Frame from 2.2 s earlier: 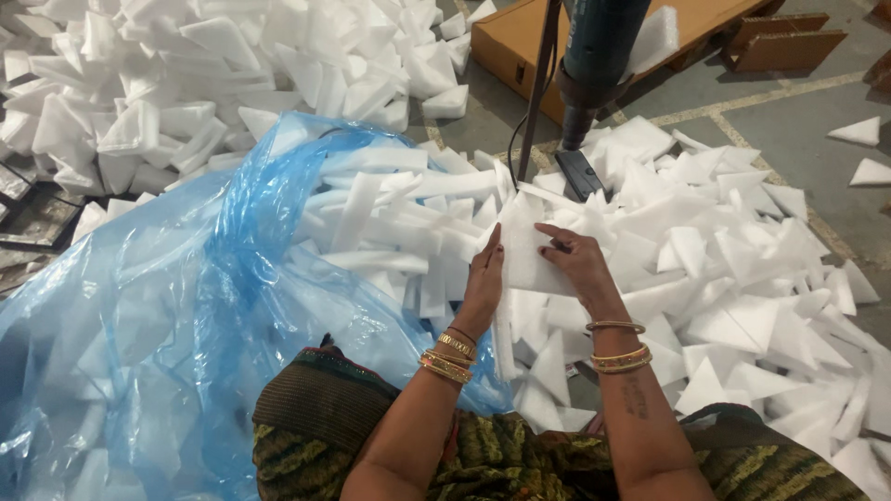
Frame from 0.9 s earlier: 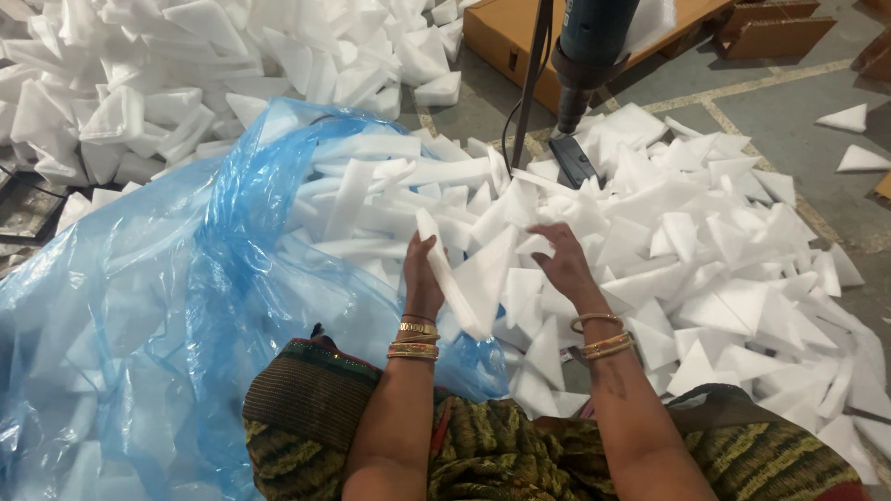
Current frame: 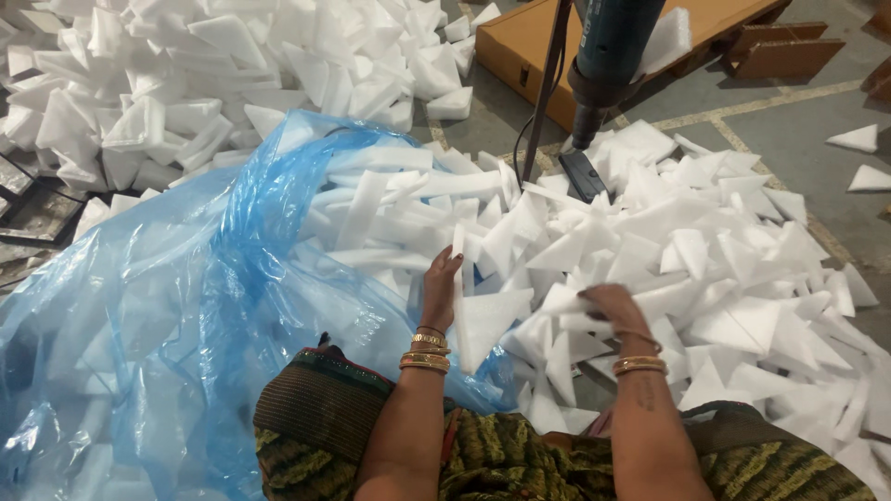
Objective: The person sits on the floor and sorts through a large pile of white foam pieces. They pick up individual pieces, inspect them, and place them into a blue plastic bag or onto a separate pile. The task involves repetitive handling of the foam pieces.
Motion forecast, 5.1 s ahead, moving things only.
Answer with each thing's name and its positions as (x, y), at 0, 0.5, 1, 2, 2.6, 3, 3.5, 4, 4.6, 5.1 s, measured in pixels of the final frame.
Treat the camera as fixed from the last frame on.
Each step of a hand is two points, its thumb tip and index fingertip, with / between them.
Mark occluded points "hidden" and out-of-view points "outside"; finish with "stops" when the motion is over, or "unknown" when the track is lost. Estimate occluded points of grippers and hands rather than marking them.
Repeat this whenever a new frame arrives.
white foam strip with attached triangle: (480, 315) (498, 316) (508, 317) (561, 246) (537, 298) (531, 306) (530, 308) (529, 304) (523, 305) (556, 274)
white foam triangle: (571, 302) (509, 266) (517, 270) (579, 203) (546, 252) (541, 265) (539, 272) (542, 276) hidden hidden
left hand: (460, 257)/(456, 244) (477, 251)/(466, 232) (485, 256)/(480, 238) (542, 176)/(555, 166) (512, 238)/(517, 217) (505, 253)/(510, 229) (522, 260)/(515, 231) (524, 267)/(524, 240) (518, 265)/(547, 258) (534, 283)/(514, 239)
right hand: (582, 290)/(578, 293) (536, 275)/(529, 253) (529, 277)/(520, 248) (593, 206)/(580, 179) (559, 251)/(551, 222) (549, 265)/(540, 236) (545, 271)/(540, 231) (562, 253)/(562, 220) (558, 266)/(552, 239) (615, 241)/(619, 230)

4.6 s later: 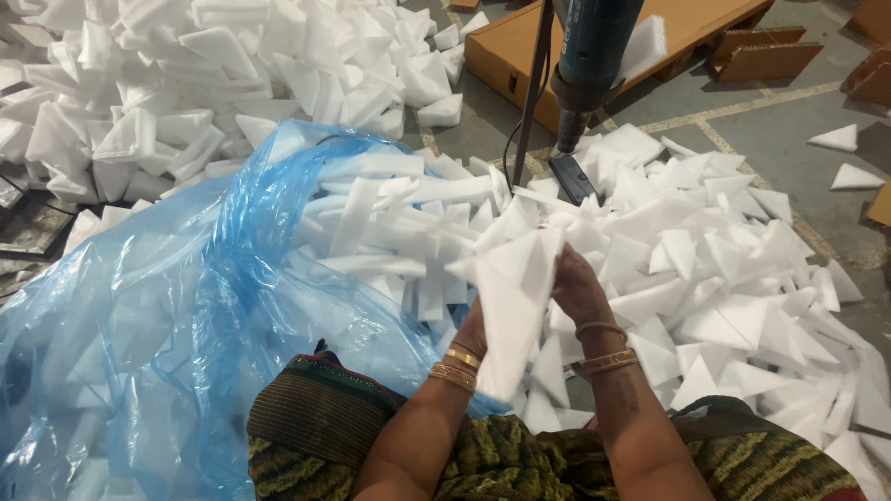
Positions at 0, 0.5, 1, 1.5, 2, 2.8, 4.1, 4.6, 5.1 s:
white foam strip with attached triangle: (512, 306) (544, 274) (531, 293) (529, 298) (536, 281) (523, 237) (530, 302) (503, 260) (489, 249)
left hand: (506, 266)/(535, 259) (523, 283)/(502, 241) (525, 293)/(514, 248) (527, 302)/(520, 254) (529, 281)/(524, 235) (520, 234)/(518, 188) (534, 311)/(565, 263) (507, 243)/(505, 215) (485, 247)/(476, 201)
right hand: (545, 266)/(539, 239) (601, 241)/(605, 230) (552, 253)/(547, 244) (548, 257)/(540, 252) (557, 235)/(547, 230) (551, 194)/(538, 181) (616, 237)/(580, 220) (515, 282)/(523, 246) (510, 269)/(527, 232)

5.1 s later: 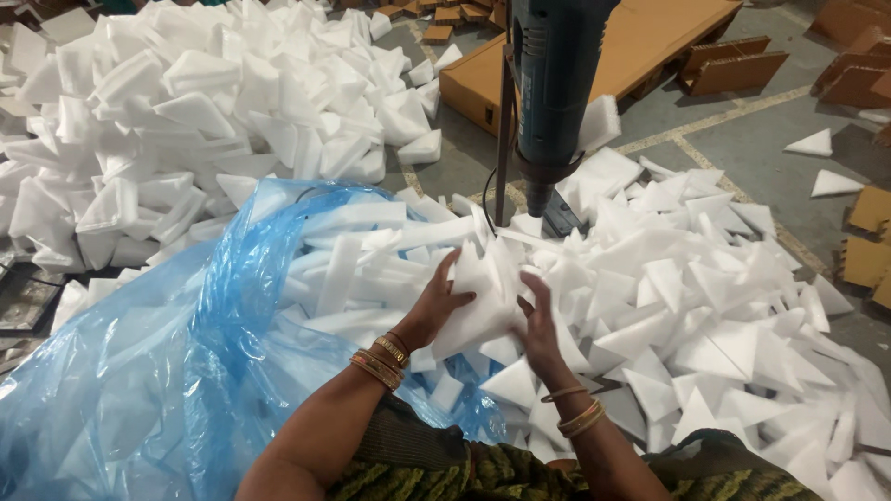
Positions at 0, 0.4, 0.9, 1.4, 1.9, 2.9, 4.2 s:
white foam strip with attached triangle: (480, 299) (505, 321) (514, 320) (507, 248) (506, 326) (477, 362) hidden
left hand: (475, 297)/(464, 249) (502, 328)/(505, 273) (511, 325)/(514, 270) (508, 243)/(513, 197) (506, 330)/(514, 272) (481, 363)/(496, 302) (289, 223)/(247, 219)
right hand: (503, 319)/(517, 280) (543, 291)/(536, 273) (546, 277)/(529, 264) (537, 211)/(524, 211) (537, 276)/(513, 269) (536, 272)/(498, 273) (506, 365)/(513, 354)

